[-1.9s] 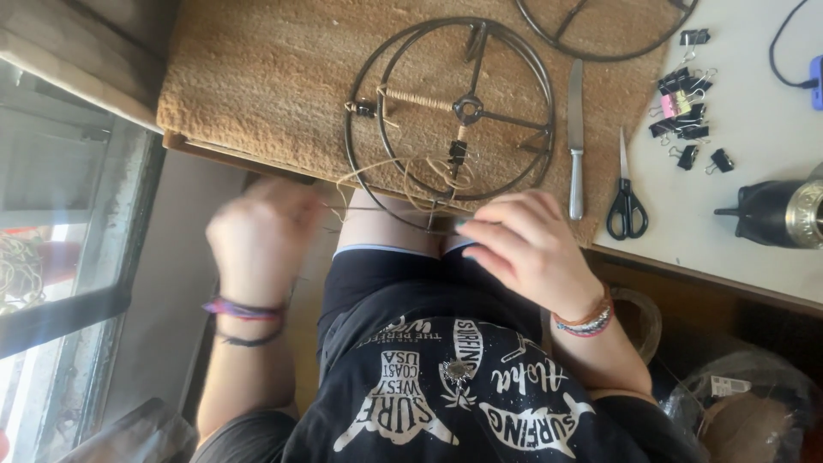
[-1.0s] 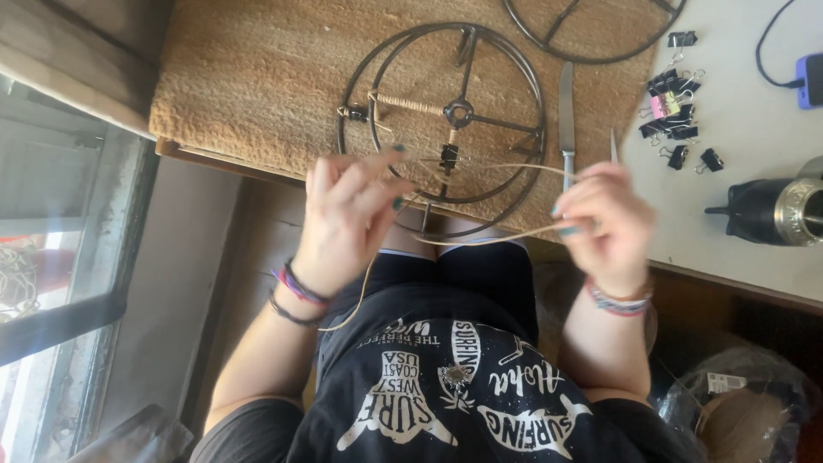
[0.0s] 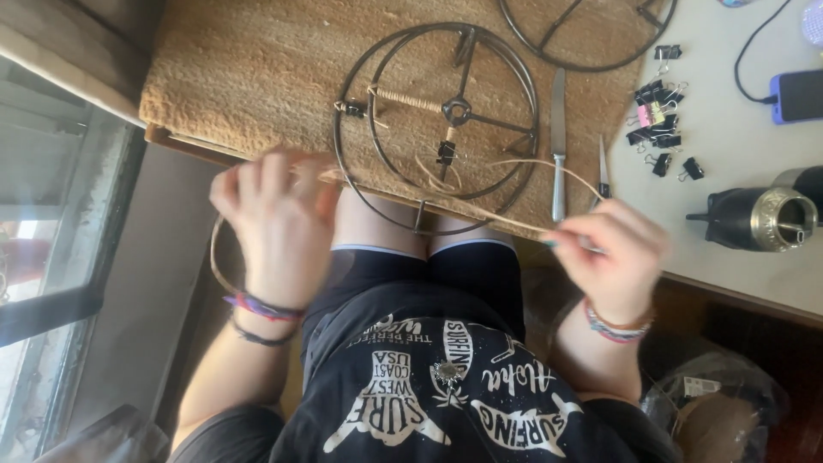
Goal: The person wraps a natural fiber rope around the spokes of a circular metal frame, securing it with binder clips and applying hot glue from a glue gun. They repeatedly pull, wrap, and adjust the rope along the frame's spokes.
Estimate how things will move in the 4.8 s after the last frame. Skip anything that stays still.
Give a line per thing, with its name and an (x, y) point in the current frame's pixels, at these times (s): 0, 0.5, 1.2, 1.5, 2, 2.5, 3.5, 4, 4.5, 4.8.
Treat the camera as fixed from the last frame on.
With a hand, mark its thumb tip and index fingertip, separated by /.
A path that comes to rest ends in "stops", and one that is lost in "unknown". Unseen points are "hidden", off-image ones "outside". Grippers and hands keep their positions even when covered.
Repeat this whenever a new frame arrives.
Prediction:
long tan fiber rope strand: (411, 195) (401, 198) (421, 209) (398, 246) (445, 207) (480, 201) (435, 197) (412, 183) (417, 208) (413, 205)
left hand: (336, 180)/(326, 167) (359, 186)/(359, 168) (340, 193)/(350, 195) (393, 186)/(399, 186) (442, 200)/(437, 199) (385, 205)/(413, 172) (343, 170)/(348, 158) (349, 175)/(337, 158) (368, 212)/(391, 184) (280, 189)/(274, 200)
right hand: (541, 231)/(558, 231) (511, 231)/(517, 234) (521, 225)/(524, 223) (488, 213)/(475, 206) (453, 206)/(464, 200) (569, 216)/(558, 228) (534, 232)/(551, 231) (503, 238)/(520, 234) (509, 242)/(525, 233) (553, 222)/(556, 221)

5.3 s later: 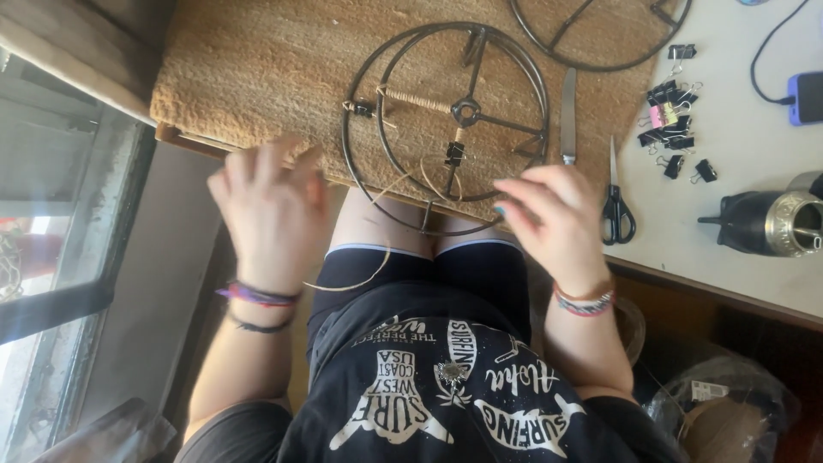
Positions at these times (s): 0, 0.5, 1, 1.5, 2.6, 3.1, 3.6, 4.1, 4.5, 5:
long tan fiber rope strand: (386, 244) (495, 191) (474, 220) (470, 232) (440, 192) (423, 172) (326, 158) (349, 168) (363, 158) (437, 173)
black binder clip: (454, 153) (454, 153) (454, 153) (454, 153) (454, 153) (454, 153) (454, 153) (452, 163) (467, 160) (631, 139)
left hand: (312, 179)/(316, 160) (412, 178)/(417, 182) (405, 211)/(398, 229) (468, 262)/(478, 227) (321, 174)/(340, 174) (345, 173)/(342, 176) (241, 164)/(252, 127) (434, 172)/(425, 171) (434, 176)/(429, 177) (427, 172)/(434, 169)
right hand: (499, 197)/(498, 184) (617, 194)/(598, 203) (529, 231)/(544, 229) (485, 256)/(501, 249) (559, 222)/(577, 221) (550, 210)/(553, 209) (522, 202)/(515, 193) (466, 169)/(467, 172) (474, 178)/(463, 187) (601, 165)/(606, 156)

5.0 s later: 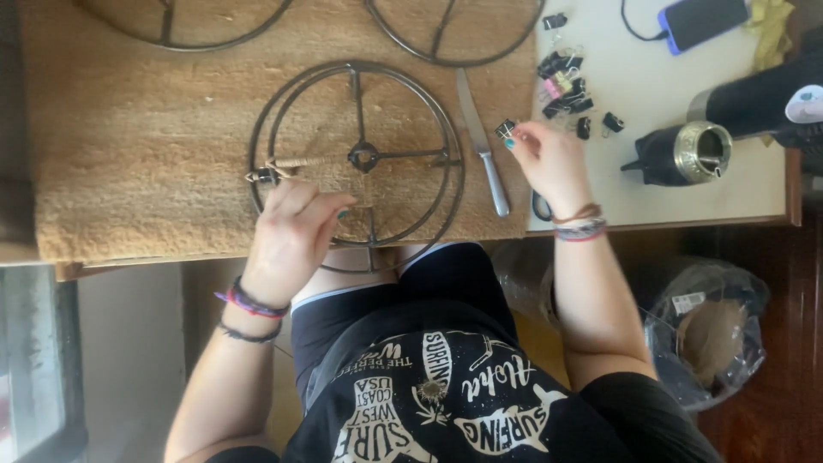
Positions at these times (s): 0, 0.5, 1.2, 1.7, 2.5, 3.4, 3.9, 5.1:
long tan fiber rope strand: (350, 206) (350, 208) (395, 202) (393, 268) (376, 222) (311, 185) (203, 190) (247, 221)
black binder clip: (505, 129) (435, 149) stops
circular metal frame with rope-wrapped spokes: (360, 162) (360, 162) (360, 162) (360, 162) (350, 162) (338, 151) stops
left hand: (340, 208)/(346, 203) (333, 198)/(326, 215) (382, 206)/(374, 203) (323, 194)/(326, 219) (324, 197)/(308, 211) (269, 205)/(302, 177) (328, 253)/(305, 217) (356, 211)/(356, 205)
right hand: (510, 139)/(512, 129) (436, 214)/(424, 209) (421, 197)/(415, 198) (435, 205)/(427, 217) (361, 205)/(357, 209) (355, 188)/(363, 200) (345, 196)/(356, 207) (351, 184)/(358, 190)

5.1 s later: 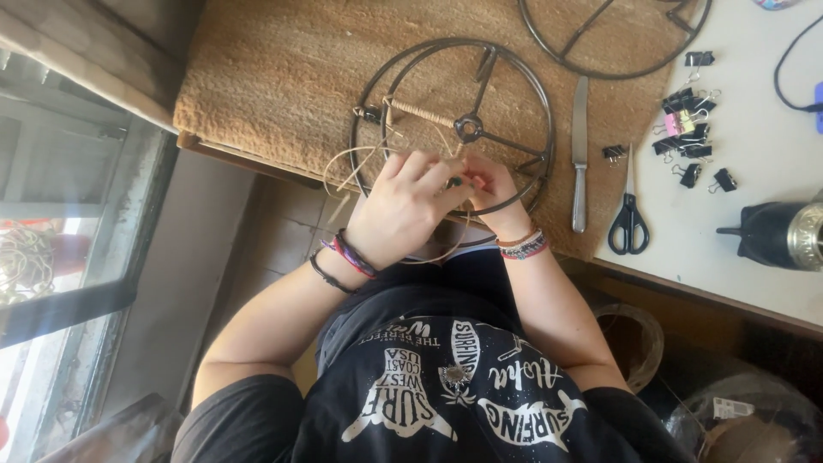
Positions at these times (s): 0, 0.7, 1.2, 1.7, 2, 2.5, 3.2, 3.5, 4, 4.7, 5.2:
long tan fiber rope strand: (354, 174) (317, 198) (284, 155) (341, 154) (380, 200) (334, 212) (309, 215) (372, 173) (479, 198) (525, 197) (444, 199)
circular metal frame with rope-wrapped spokes: (459, 136) (461, 134) (461, 134) (462, 135) (461, 132) (463, 135) (470, 137) (472, 138) (472, 138) (465, 139) (476, 149)
left hand: (462, 196)/(463, 192) (276, 173)/(274, 164) (445, 213)/(438, 205) (402, 205)/(394, 204) (399, 196)/(407, 211) (253, 107)/(256, 142) (451, 193)/(453, 170) (447, 194)/(481, 170) (489, 209)/(460, 201) (507, 161)/(520, 171) (434, 177)/(425, 191)
right hand: (450, 173)/(453, 181) (447, 173)/(452, 186) (450, 175)/(456, 183) (448, 177)/(453, 188) (443, 171)/(454, 185) (448, 175)/(447, 186) (466, 182)/(468, 193) (516, 193)/(511, 206) (508, 207)/(502, 213) (454, 200)/(459, 191) (464, 205)/(449, 178)

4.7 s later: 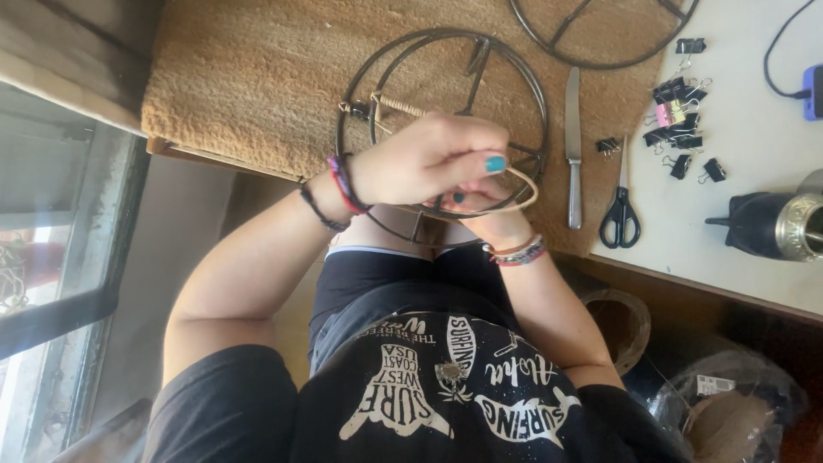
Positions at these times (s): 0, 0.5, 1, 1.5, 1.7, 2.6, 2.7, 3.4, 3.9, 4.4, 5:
long tan fiber rope strand: (514, 190) (431, 193) (392, 188) (319, 155) (370, 185) (334, 193) (311, 198) (335, 172) (309, 192) (286, 202) (386, 188)
circular metal frame with rope-wrapped spokes: (451, 131) (463, 141) (464, 142) (457, 135) (456, 132) (446, 124) (448, 125) (443, 124) (447, 124) stops
left hand: (496, 157)/(509, 166) (420, 172)/(411, 187) (361, 146)/(366, 186) (289, 152)/(276, 155) (360, 162)/(337, 158) (244, 136)/(222, 147) (236, 155)/(232, 123) (274, 135)/(281, 156) (437, 188)/(431, 171) (240, 119)/(205, 129) (373, 144)/(345, 158)
right hand: (442, 193)/(446, 184) (452, 198)/(436, 170) (445, 192)/(441, 202) (445, 178)/(445, 192) (445, 177)/(448, 195) (439, 171)/(443, 187) (441, 172)/(445, 188) (434, 166)/(439, 185) (437, 164)/(444, 182) (439, 168)/(441, 185) (478, 175)/(467, 185)

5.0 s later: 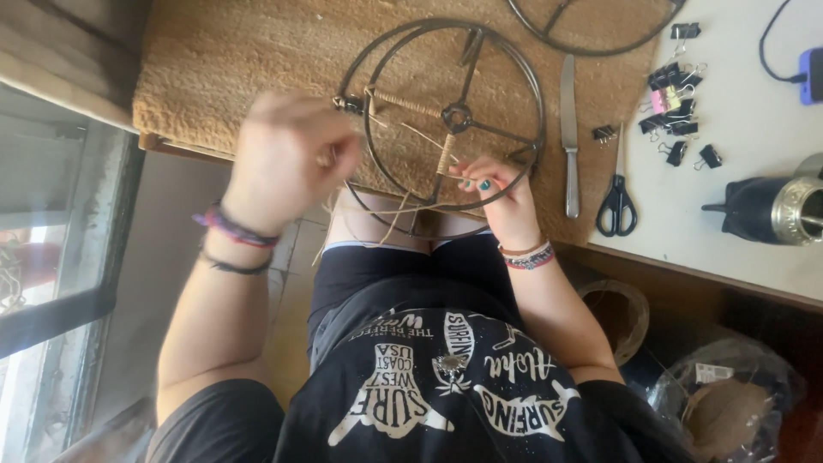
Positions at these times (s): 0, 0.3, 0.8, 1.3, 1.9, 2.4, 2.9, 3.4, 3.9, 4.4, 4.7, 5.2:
long tan fiber rope strand: (386, 193) (409, 214) (417, 208) (404, 216) (370, 209) (409, 267) (418, 234) (430, 194) (444, 198) (411, 194) (424, 203) (433, 189)
left hand: (371, 150)/(343, 164) (463, 187)/(455, 180) (417, 162)/(405, 182) (429, 174)/(417, 184) (352, 146)/(374, 157) (435, 168)/(455, 165) (449, 204)/(447, 195) (433, 175)/(421, 191) (444, 184)/(422, 192) (400, 184)/(404, 183) (424, 187)/(411, 197) (445, 196)/(422, 190)
right hand: (477, 177)/(467, 188) (475, 186)/(471, 183) (507, 205)/(495, 195) (436, 208)/(430, 201) (452, 188)/(450, 193) (482, 186)/(471, 186) (503, 177)/(494, 188) (460, 175)/(450, 190) (439, 198)/(425, 178) (444, 189)/(432, 190) (439, 183)/(436, 188) (439, 180)/(438, 189)

